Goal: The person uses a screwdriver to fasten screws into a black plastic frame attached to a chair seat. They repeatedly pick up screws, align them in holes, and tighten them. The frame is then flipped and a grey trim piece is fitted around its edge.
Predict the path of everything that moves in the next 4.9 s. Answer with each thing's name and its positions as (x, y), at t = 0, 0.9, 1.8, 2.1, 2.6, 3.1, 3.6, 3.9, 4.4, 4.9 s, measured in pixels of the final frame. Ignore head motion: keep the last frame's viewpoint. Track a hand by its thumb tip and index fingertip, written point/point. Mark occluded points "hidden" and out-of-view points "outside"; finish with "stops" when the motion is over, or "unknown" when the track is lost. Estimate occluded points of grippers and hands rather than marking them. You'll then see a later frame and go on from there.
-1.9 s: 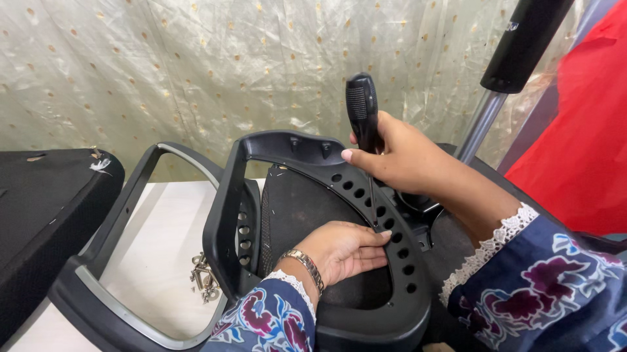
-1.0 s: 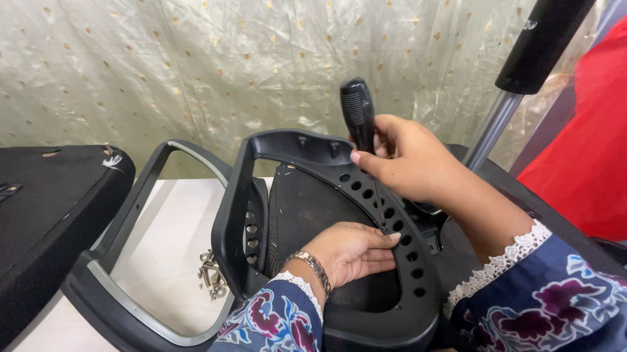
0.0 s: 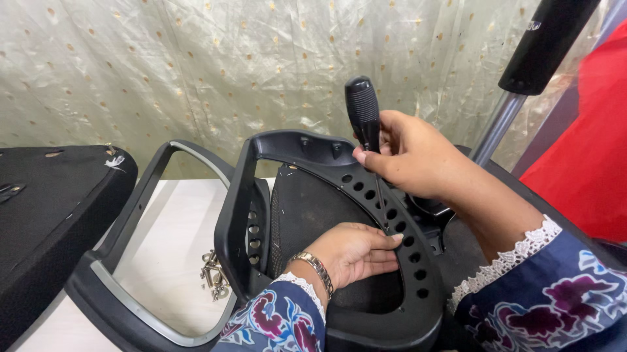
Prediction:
black-handled screwdriver: (368, 139) (376, 137) (379, 135) (385, 133) (387, 132) (393, 131) (389, 134) (400, 125) (445, 122) (451, 131)
small screw: (387, 229) (388, 227) (384, 227) (384, 226) (384, 226) (384, 225) (384, 226) (386, 220) (378, 208) (373, 208)
left hand: (396, 235)/(389, 236) (397, 236)/(390, 237) (395, 234)/(387, 235) (393, 232)/(388, 235) (393, 234)/(387, 234) (393, 233)/(388, 236) (393, 234)/(388, 236) (392, 233)/(388, 234) (384, 228)/(367, 219) (372, 216)/(369, 206)
right hand: (352, 157)/(358, 145) (360, 155)/(364, 138) (361, 151)/(362, 133) (368, 157)/(372, 133) (369, 144)/(370, 120) (376, 146)/(374, 122) (366, 160)/(373, 130) (381, 143)/(386, 115) (421, 130)/(437, 109) (425, 134)/(441, 119)

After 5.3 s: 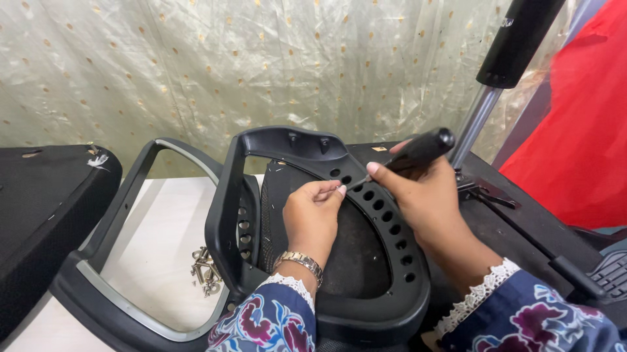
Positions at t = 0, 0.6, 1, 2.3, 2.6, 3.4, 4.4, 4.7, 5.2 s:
black-handled screwdriver: (406, 159) (396, 171) (395, 174) (394, 171) (397, 172) (400, 149) (371, 120) (363, 116) (341, 115)
small screw: (342, 187) (235, 141) hidden hidden hidden hidden hidden hidden hidden
left hand: (343, 187)/(338, 183) (238, 142)/(237, 136) (201, 223)/(201, 222) (214, 180)/(209, 190) (252, 188)/(226, 159) (281, 169)/(266, 154) (348, 193)/(341, 192) stops
right hand: (372, 167)/(393, 152) (365, 182)/(373, 173) (364, 184)/(371, 175) (365, 180)/(372, 178) (370, 179)/(376, 178) (375, 155)/(389, 148) (352, 126)/(370, 119) (341, 125)/(362, 116) (323, 129)/(345, 116)

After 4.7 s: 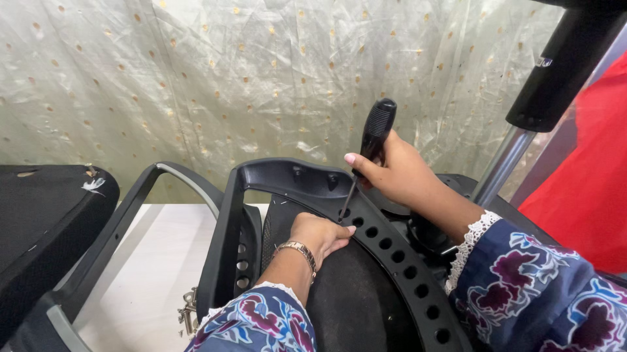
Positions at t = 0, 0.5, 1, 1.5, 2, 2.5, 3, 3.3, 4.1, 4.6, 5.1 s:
black-handled screwdriver: (370, 149) (347, 147) (345, 150) (345, 152) (332, 153) (332, 150) (331, 152) (340, 148) (340, 154) stops
right hand: (347, 158)/(370, 148) (327, 161)/(351, 147) (324, 167)/(349, 155) (324, 170)/(351, 156) (318, 176)/(317, 164) (318, 166)/(338, 153) (324, 178)/(334, 162) (323, 163)/(329, 147) (320, 170)/(331, 159) (323, 170)/(334, 151) (323, 168)/(328, 152)

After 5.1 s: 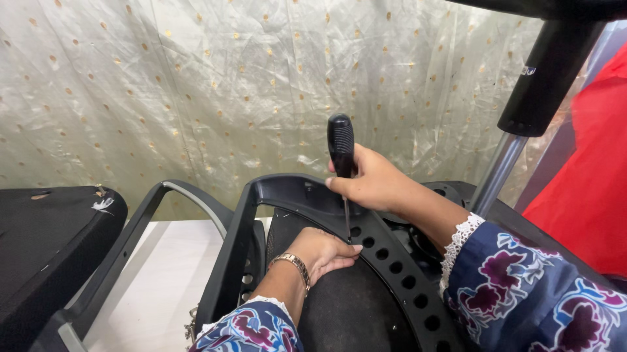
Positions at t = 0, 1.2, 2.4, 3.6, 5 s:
right hand: (324, 183)/(329, 167) (329, 186)/(330, 161) (319, 181)/(325, 169) (329, 195)/(336, 174) (333, 188)/(327, 171)

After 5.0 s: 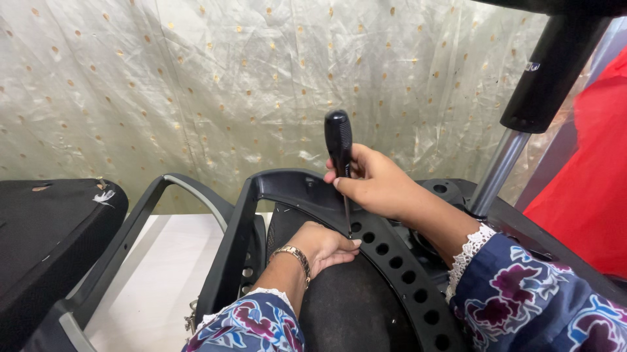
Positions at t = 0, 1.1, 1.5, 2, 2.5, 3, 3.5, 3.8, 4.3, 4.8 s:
black-handled screwdriver: (342, 163) (387, 156) (377, 159) (377, 158) (378, 156) (371, 161) (382, 157) (389, 152) (391, 158) (354, 241)
small screw: (350, 236) (351, 234) (351, 234) (351, 233) (350, 234) (351, 234) (351, 232) (351, 229) (346, 227) (313, 189)
left hand: (357, 242)/(352, 242) (358, 242)/(354, 242) (358, 242)/(355, 241) (358, 242)/(354, 241) (357, 242)/(354, 241) (357, 242)/(353, 241) (360, 241)/(348, 237) (359, 238)/(341, 226) (346, 225)/(343, 229) (304, 190)/(303, 193)
right hand: (335, 183)/(329, 166) (370, 167)/(374, 141) (361, 173)/(366, 145) (362, 172)/(366, 145) (361, 171)/(366, 143) (358, 175)/(361, 150) (364, 168)/(370, 143) (371, 164)/(378, 139) (373, 173)/(384, 150) (325, 256)/(331, 239)

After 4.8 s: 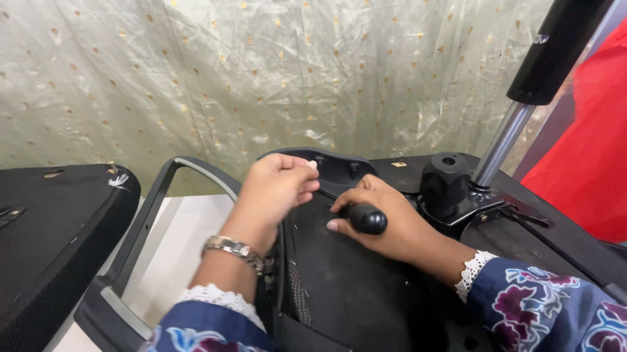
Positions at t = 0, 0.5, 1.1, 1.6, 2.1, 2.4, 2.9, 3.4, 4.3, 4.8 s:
black-handled screwdriver: (361, 214) (345, 243) (344, 243) (343, 245) (347, 259) (355, 269) (355, 265) (361, 168) (355, 131) (335, 128)
black plastic armrest frame with holes: (377, 211) (367, 213) (367, 211) (367, 212) (373, 217) (376, 224) (378, 226) (368, 220) (371, 224) (373, 224)
left hand: (310, 166)/(308, 169) (222, 256)/(214, 258) (217, 279)/(221, 280) (229, 207)/(231, 228) (259, 203)/(257, 220) (259, 208)/(255, 228) (275, 197)/(267, 215) (265, 176)/(267, 202) (269, 190)/(277, 200) (270, 191)/(277, 199)
right hand: (333, 230)/(337, 213) (324, 257)/(322, 235) (328, 253)/(319, 231) (325, 256)/(320, 234) (329, 266)/(321, 243) (349, 281)/(324, 252) (355, 280)/(323, 248) (334, 180)/(339, 173) (336, 128)/(338, 139) (315, 131)/(326, 140)

